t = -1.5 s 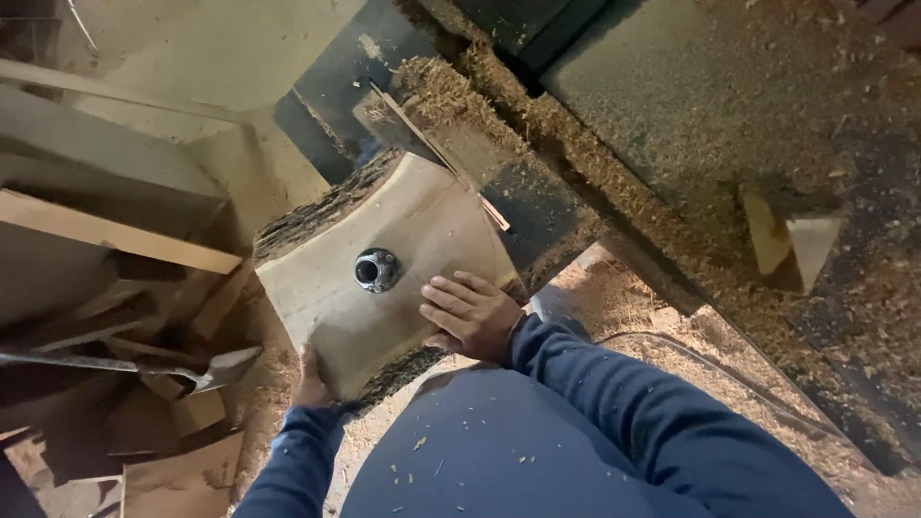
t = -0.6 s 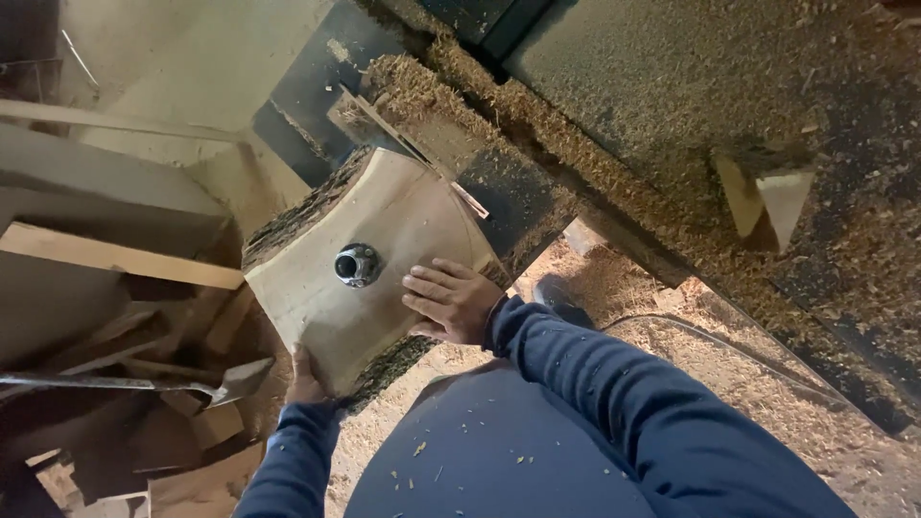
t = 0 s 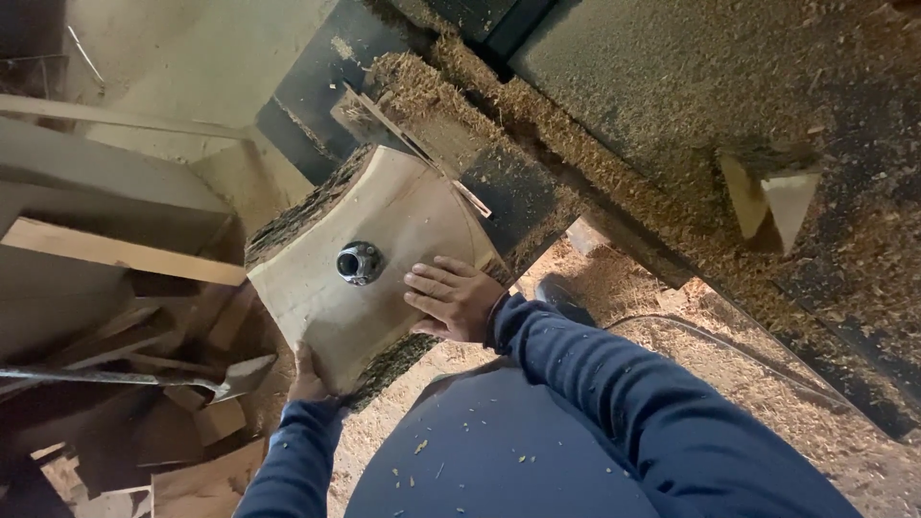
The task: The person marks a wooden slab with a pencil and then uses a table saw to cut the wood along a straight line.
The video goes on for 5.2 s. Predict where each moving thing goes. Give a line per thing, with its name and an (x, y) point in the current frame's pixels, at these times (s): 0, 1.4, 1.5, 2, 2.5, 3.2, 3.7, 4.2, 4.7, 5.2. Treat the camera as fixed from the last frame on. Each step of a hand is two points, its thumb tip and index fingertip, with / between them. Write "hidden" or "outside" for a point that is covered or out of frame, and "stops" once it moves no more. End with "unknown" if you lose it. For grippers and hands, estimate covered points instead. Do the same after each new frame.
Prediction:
bark-edged wooden slab with metal faceplate: (367, 266) (374, 264) (374, 262) (367, 268) (370, 269) (367, 265) (352, 264) (405, 310) (414, 313) (415, 313)
left hand: (312, 333)/(330, 348) (336, 310)/(343, 322) (333, 310)/(342, 327) (304, 333)/(322, 352) (308, 344)/(319, 356) (309, 346)/(319, 354) (306, 345)/(326, 354) (380, 399)/(388, 406) (425, 417)/(427, 408) (366, 405)/(369, 393)
right hand: (410, 327)/(407, 298) (414, 323)/(413, 292) (415, 323)/(413, 293) (420, 325)/(415, 298) (420, 326)/(414, 301) (411, 314)/(408, 290) (397, 310)/(392, 289) (464, 404)/(494, 343) (466, 426)/(495, 379) (472, 396)/(497, 362)

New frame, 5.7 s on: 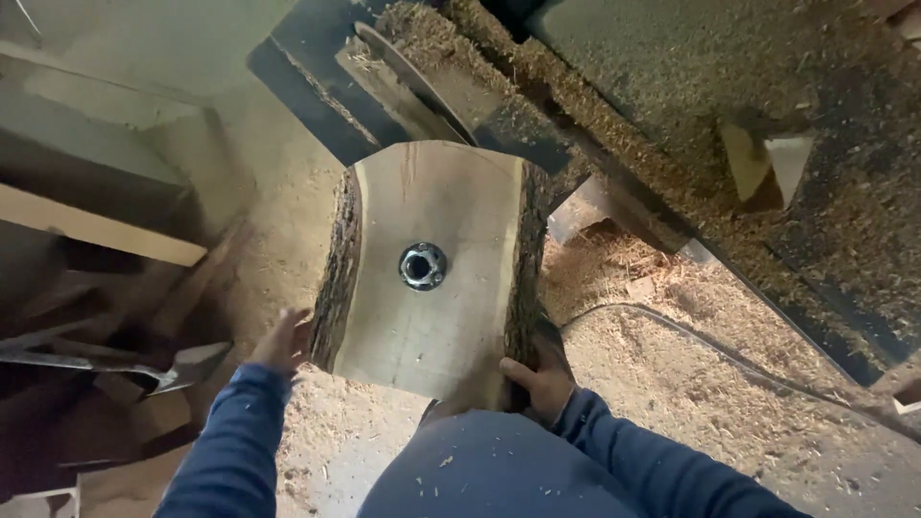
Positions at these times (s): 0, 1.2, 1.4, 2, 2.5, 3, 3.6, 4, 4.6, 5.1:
bark-edged wooden slab with metal faceplate: (427, 270) (428, 269) (427, 268) (424, 263) (421, 260) (419, 259) (412, 253) (408, 250) (401, 245) (392, 238)
left hand: (291, 315)/(306, 319) (331, 322)/(331, 335) (331, 321)/(332, 334) (329, 320)/(329, 336) (327, 319)/(327, 336) (322, 314)/(322, 330) (315, 310)/(313, 323) (310, 305)/(303, 309) (302, 299)/(300, 310) (294, 290)/(288, 299)
right hand: (498, 355)/(512, 326) (526, 342)/(525, 350) (520, 343)/(525, 360) (517, 339)/(514, 341) (514, 333)/(510, 326) (511, 333)/(513, 330) (500, 327)/(497, 316) (496, 325)/(495, 313) (489, 314)/(494, 314) (480, 308)/(477, 313)

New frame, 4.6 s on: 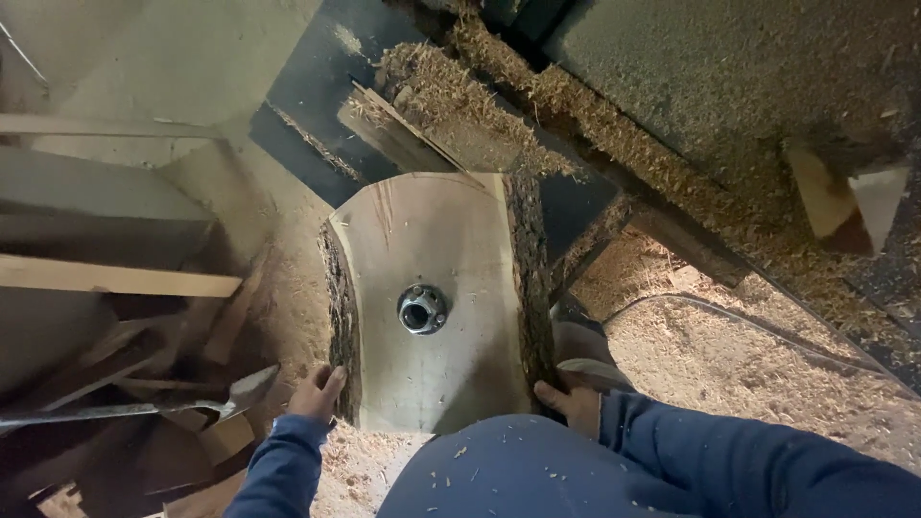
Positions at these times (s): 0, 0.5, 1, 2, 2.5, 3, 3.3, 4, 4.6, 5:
bark-edged wooden slab with metal faceplate: (432, 302) (422, 295) (412, 286) (374, 270) (383, 280) (395, 295) (396, 300) (380, 293) (390, 305) (405, 318)
small wedge-shaped wood offcut: hidden hidden hidden (471, 148) (471, 148) (471, 148) (510, 189) (583, 237) outside outside
left hand: (341, 369)/(340, 374) (331, 361)/(326, 362) (323, 353)/(325, 361) (306, 349)/(309, 354) (345, 384)/(355, 387) (374, 402)/(388, 415) (384, 408)/(399, 423) (379, 415)/(381, 408) (372, 412)/(390, 429) (406, 424)/(424, 436)
right hand: (535, 383)/(538, 368) (524, 375)/(520, 369) (514, 366)/(513, 363) (503, 319)/(503, 329) (590, 292)/(597, 310) (494, 130)/(484, 128) (523, 176)/(526, 168) (604, 266)/(612, 221) outside (876, 339)/(863, 353)

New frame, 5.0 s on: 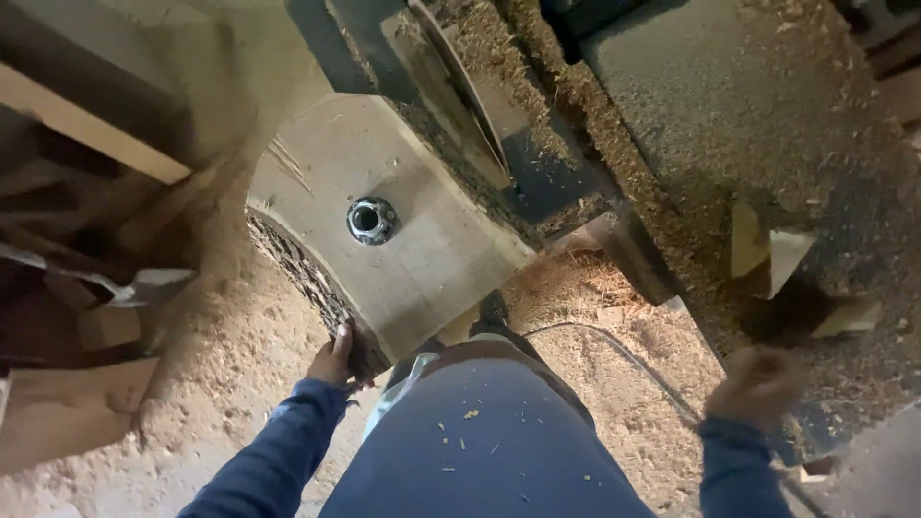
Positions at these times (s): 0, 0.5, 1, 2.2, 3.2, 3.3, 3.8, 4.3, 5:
bark-edged wooden slab with metal faceplate: (377, 227) (398, 247) (400, 270) (433, 278) (433, 274) (435, 270) (430, 266) (435, 261) (437, 256)
left hand: (345, 320)/(353, 345) (409, 354)/(406, 357) (372, 376)/(373, 354) (347, 311)/(347, 320) (349, 315)/(337, 335) (357, 335)/(342, 328) (337, 324)/(357, 301) (340, 290)/(361, 291) (354, 287)/(351, 292)
right hand: (756, 346)/(744, 357) (450, 353)/(471, 331) (455, 360)/(472, 344) (530, 354)/(542, 385) (526, 383)/(523, 348) (527, 382)/(526, 363) (530, 369)/(523, 359) (532, 360)/(529, 347) (534, 348)/(525, 332)

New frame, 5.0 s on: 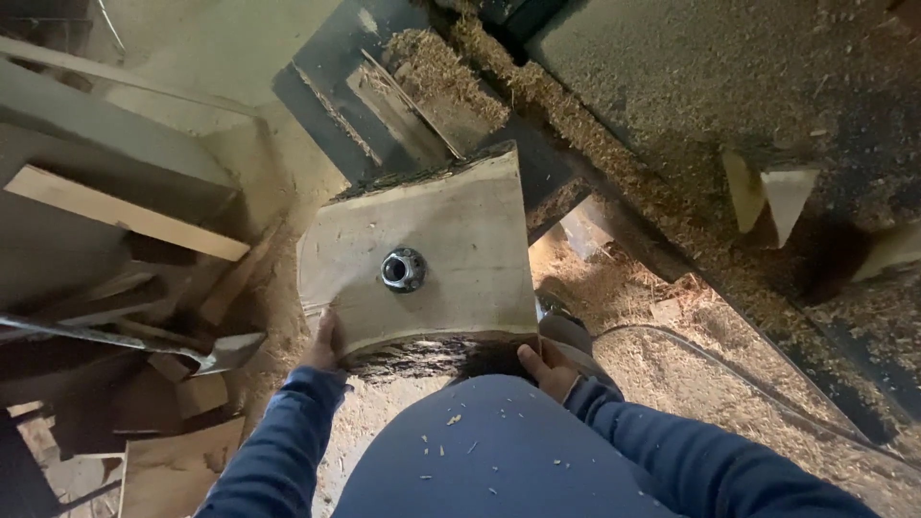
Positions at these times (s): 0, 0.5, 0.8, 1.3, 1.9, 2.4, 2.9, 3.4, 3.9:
bark-edged wooden slab with metal faceplate: (413, 269) (404, 259) (400, 255) (396, 247) (390, 240) (383, 239) (380, 238) (368, 230) (367, 226)
left hand: (336, 309)/(345, 317) (341, 290)/(347, 318) (342, 279)/(342, 302) (337, 275)/(344, 298) (311, 267)/(320, 281) (302, 278)/(309, 294) (302, 273)/(302, 285) (301, 259)/(300, 275) (295, 251)/(294, 275)
right hand: (520, 342)/(522, 331) (496, 336)/(516, 329) (495, 331)/(518, 325) (490, 319)/(506, 329) (483, 313)/(507, 310) (482, 312)/(502, 303) (470, 300)/(493, 303) (466, 298)/(482, 299) (459, 292)/(475, 289)

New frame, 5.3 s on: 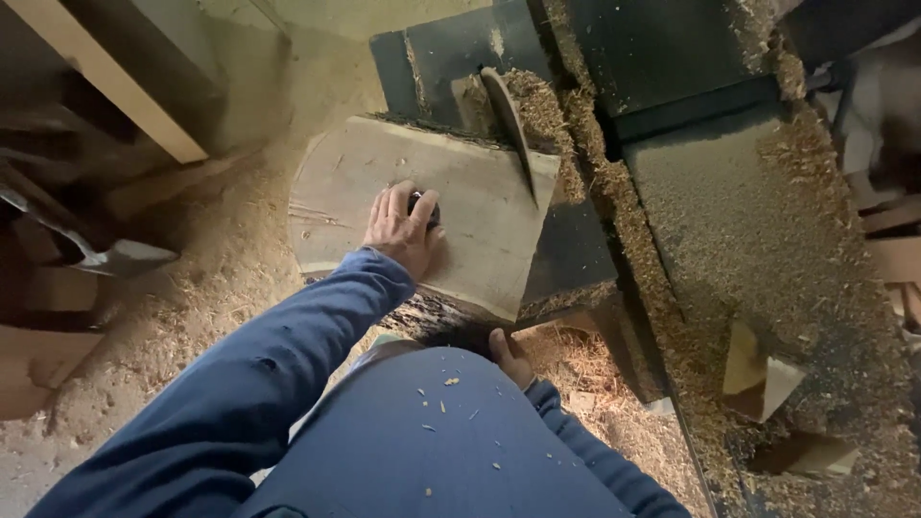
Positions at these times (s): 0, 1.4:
left hand: (437, 234)/(433, 200) (433, 217)/(432, 181)
right hand: (481, 321)/(482, 331) (495, 316)/(472, 357)

